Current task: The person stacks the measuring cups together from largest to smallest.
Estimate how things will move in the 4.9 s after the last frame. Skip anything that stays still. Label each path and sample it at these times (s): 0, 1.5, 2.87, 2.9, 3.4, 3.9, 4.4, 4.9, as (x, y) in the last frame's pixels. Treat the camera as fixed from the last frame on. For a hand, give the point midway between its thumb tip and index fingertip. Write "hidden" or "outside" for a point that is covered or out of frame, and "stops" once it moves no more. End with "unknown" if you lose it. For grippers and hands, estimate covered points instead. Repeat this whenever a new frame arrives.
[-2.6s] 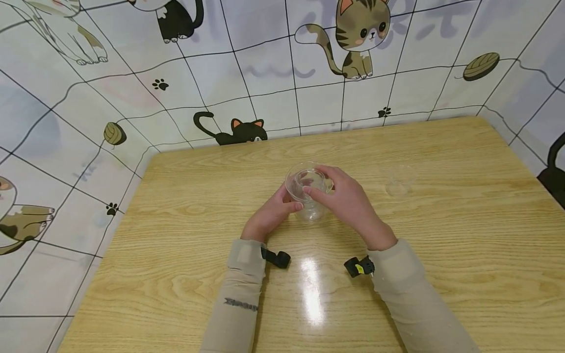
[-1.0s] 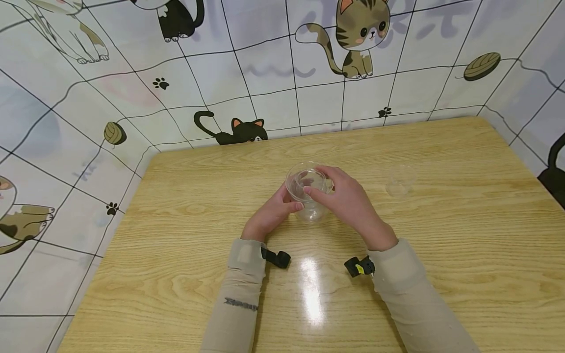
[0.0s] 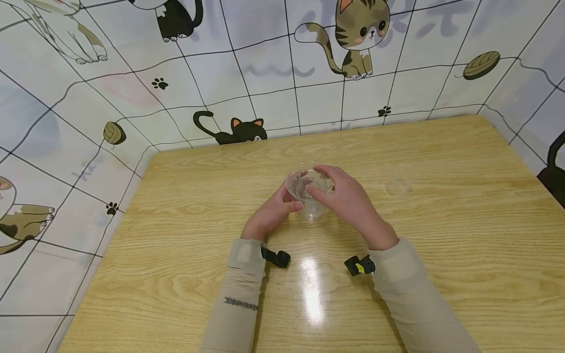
right hand: (313, 176) (339, 163) (392, 153) (392, 153) (395, 160) (389, 168) (396, 172) (395, 172)

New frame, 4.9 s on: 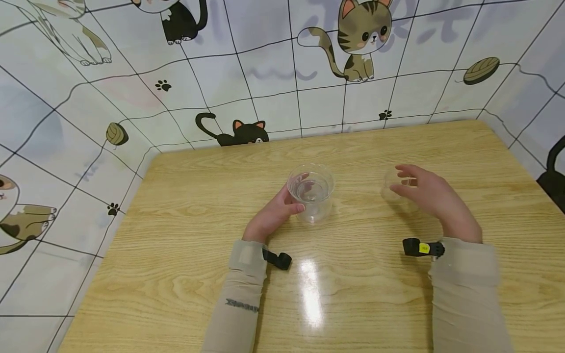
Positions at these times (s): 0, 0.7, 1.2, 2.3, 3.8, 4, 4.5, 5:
small clear plastic measuring cup: (396, 184) (392, 186) (391, 186) (386, 182) (378, 178) (377, 178) stops
right hand: (396, 174) (393, 177) (394, 178) (392, 173) (382, 168) (380, 168) (378, 169) (376, 170)

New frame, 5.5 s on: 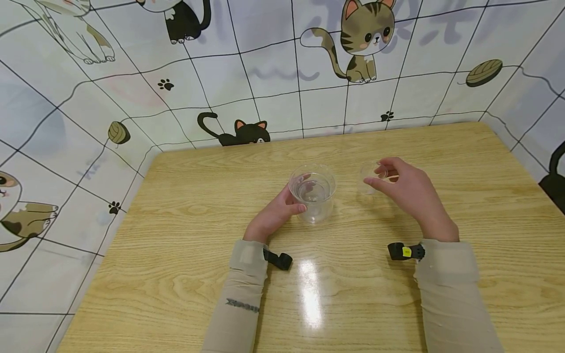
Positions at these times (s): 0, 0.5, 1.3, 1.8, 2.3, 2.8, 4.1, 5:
small clear plastic measuring cup: (374, 178) (372, 180) (362, 185) (362, 185) (362, 185) (362, 185) (355, 189) (355, 190)
right hand: (377, 171) (375, 172) (365, 177) (364, 178) (364, 178) (364, 178) (357, 182) (356, 184)

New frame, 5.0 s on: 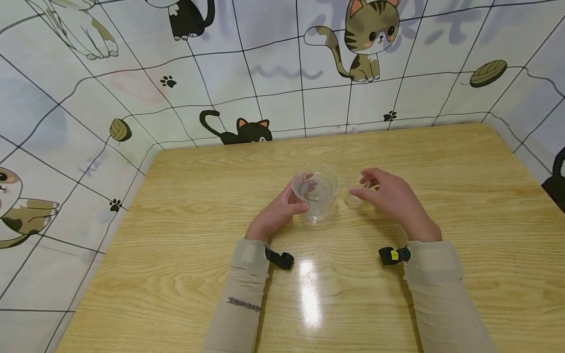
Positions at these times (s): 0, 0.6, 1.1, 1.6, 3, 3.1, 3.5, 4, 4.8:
small clear plastic measuring cup: (358, 189) (359, 187) (360, 182) (361, 177) (361, 173) (361, 173) (361, 173) (357, 175) (350, 177)
right hand: (359, 183) (361, 178) (363, 174) (364, 169) (365, 165) (366, 165) (366, 166) (361, 169) (354, 171)

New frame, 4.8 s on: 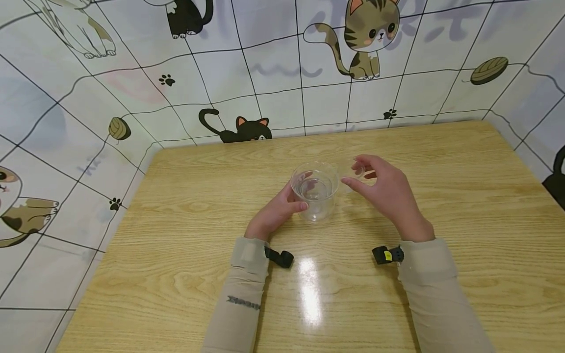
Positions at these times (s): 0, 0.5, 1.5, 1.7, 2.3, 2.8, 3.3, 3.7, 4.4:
small clear plastic measuring cup: (350, 176) (352, 172) (350, 167) (347, 168) (339, 170) (328, 175) (323, 178) (321, 181) (320, 182)
right hand: (353, 170) (357, 167) (355, 163) (352, 164) (342, 167) (332, 172) (327, 174) (325, 178) (325, 179)

